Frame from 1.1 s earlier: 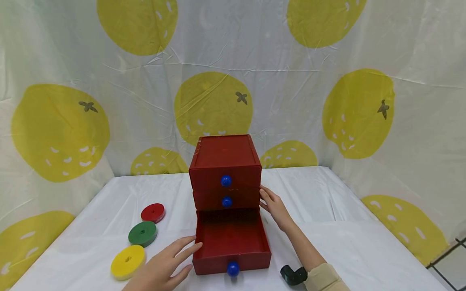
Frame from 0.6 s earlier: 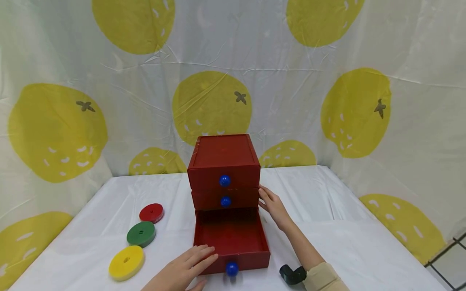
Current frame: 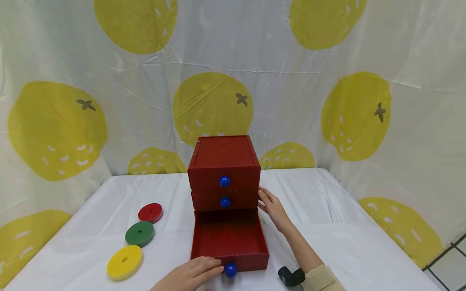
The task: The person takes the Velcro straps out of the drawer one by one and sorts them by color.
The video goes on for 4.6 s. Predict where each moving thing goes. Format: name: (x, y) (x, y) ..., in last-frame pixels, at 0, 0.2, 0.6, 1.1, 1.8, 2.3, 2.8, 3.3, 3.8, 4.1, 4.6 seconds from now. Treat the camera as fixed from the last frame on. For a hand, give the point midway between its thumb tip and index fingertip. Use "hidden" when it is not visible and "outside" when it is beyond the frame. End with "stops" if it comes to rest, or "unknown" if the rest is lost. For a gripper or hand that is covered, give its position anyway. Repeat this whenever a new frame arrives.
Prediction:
red bottom drawer with blue knob: (229, 261) (229, 262) (227, 259) (227, 253) (227, 240) (227, 231) (227, 226) (226, 221) stops
left hand: (225, 287) outside (224, 289) (227, 286) (228, 266) (227, 256) (227, 250) (224, 243) (221, 235) stops

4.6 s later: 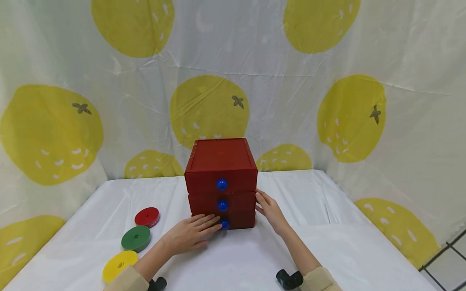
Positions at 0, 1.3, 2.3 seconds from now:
left hand: (219, 237) (191, 221) (171, 204)

